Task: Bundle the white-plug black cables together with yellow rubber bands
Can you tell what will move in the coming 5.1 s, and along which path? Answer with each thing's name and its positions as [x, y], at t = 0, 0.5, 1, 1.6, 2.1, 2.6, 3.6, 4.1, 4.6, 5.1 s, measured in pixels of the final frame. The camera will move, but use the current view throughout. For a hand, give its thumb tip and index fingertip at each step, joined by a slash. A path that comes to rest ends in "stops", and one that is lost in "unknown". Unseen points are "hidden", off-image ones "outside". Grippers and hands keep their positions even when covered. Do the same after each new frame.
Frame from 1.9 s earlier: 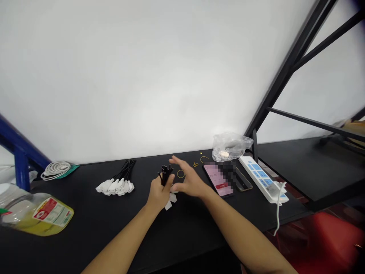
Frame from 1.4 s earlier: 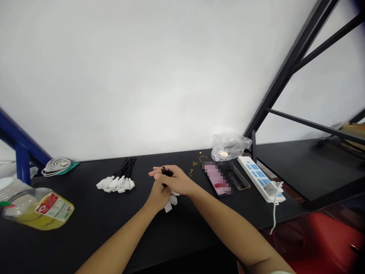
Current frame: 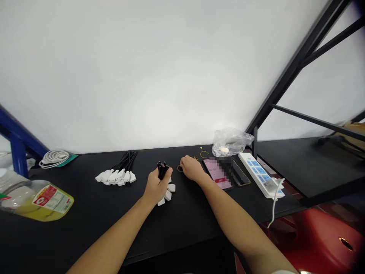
bunch of black cables with white plugs: [164, 182] [162, 181] [163, 180] [164, 180] [167, 181] [163, 171] [169, 180] [171, 179] [166, 178] [171, 178]
yellow rubber band: [180, 168] [180, 168] [172, 163] [175, 166] [178, 166] [176, 165] [173, 164] [169, 166] [170, 167] [174, 167]
left hand: [170, 168]/[170, 173] [170, 167]/[170, 170] [174, 169]/[171, 164] [170, 167]/[168, 175] [172, 172]/[171, 176] [171, 167]/[167, 173] [176, 171]/[176, 172] [177, 178]/[174, 172] [169, 164]/[170, 167] [172, 169]/[174, 173]
right hand: [182, 163]/[181, 164] [183, 164]/[182, 165] [174, 163]/[175, 161] [178, 162]/[178, 161] [179, 164]/[178, 144] [147, 215]/[153, 209] [166, 175]/[165, 158] [166, 176]/[172, 172] [174, 168]/[175, 164] [174, 158]/[177, 153]

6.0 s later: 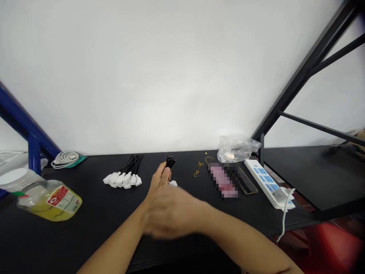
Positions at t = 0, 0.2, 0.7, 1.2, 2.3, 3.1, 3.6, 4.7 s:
bunch of black cables with white plugs: [169, 174] [170, 179] [178, 150] [182, 161] [174, 164] stops
bunch of black cables with white plugs: [125, 174] [125, 174] [125, 174] [125, 174] [125, 174] [125, 174] [181, 176] [178, 174]
yellow rubber band: [167, 170] [170, 171] [171, 142] [179, 149] [174, 153] stops
left hand: [168, 168]/[172, 167] [170, 174]/[172, 176] [176, 145]/[175, 152] [182, 151]/[180, 154] [134, 167]/[125, 169] [124, 151]/[121, 155] [180, 178]/[179, 181] [173, 180]/[172, 182]
right hand: [148, 238]/[146, 231] [193, 159]/[191, 159] [197, 173]/[192, 172] [199, 176]/[194, 176] [191, 178]/[191, 176] [192, 175]/[193, 176] [178, 174]/[185, 179] [177, 177]/[176, 176]

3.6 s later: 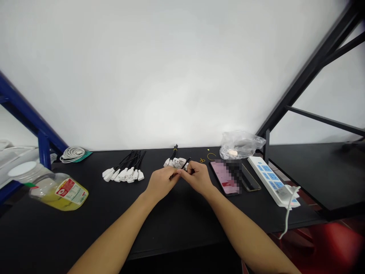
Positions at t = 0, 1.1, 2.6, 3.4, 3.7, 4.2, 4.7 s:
left hand: [181, 174]/[180, 177] [174, 175]/[173, 177] [176, 176]/[177, 177] [179, 181]/[181, 180] [171, 174]/[169, 174] [148, 167]/[150, 164] [175, 185]/[172, 184]
right hand: [179, 169]/[186, 175] [178, 172]/[177, 172] [177, 174]/[180, 178] [178, 173]/[180, 176] [177, 176]/[180, 179] [177, 176]/[180, 178] [176, 177]/[176, 179]

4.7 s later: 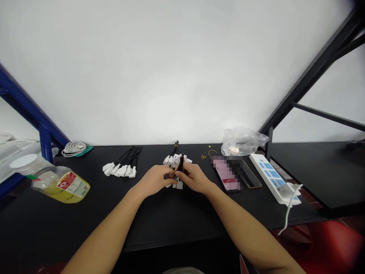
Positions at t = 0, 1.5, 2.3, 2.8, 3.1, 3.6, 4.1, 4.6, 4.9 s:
left hand: [176, 180]/[173, 179] [174, 177]/[174, 170] [184, 187]/[185, 174] [180, 181]/[185, 175] [182, 181]/[186, 173] [134, 156]/[132, 153] [135, 146]/[135, 142] [172, 166]/[176, 161] [176, 175]/[180, 172]

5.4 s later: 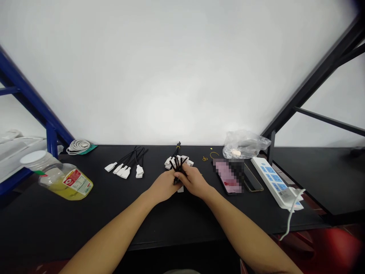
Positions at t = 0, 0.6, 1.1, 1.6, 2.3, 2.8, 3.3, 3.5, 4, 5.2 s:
left hand: [181, 182]/[183, 179] [185, 186]/[191, 181] [172, 175]/[171, 166] [137, 161]/[134, 157] [176, 176]/[173, 181] [178, 181]/[176, 181] [180, 179]/[178, 179] [182, 181]/[180, 178] [143, 158]/[143, 155] [144, 163]/[141, 161]

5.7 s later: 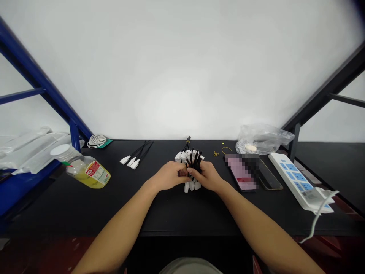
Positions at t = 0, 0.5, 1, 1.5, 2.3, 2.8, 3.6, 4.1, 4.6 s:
left hand: [190, 178]/[183, 178] [159, 149]/[156, 149] [172, 161]/[171, 161] [191, 176]/[185, 176] [148, 161]/[148, 161] [176, 160]/[176, 163] [142, 154]/[141, 151] [191, 175]/[188, 171] [199, 180]/[202, 157]

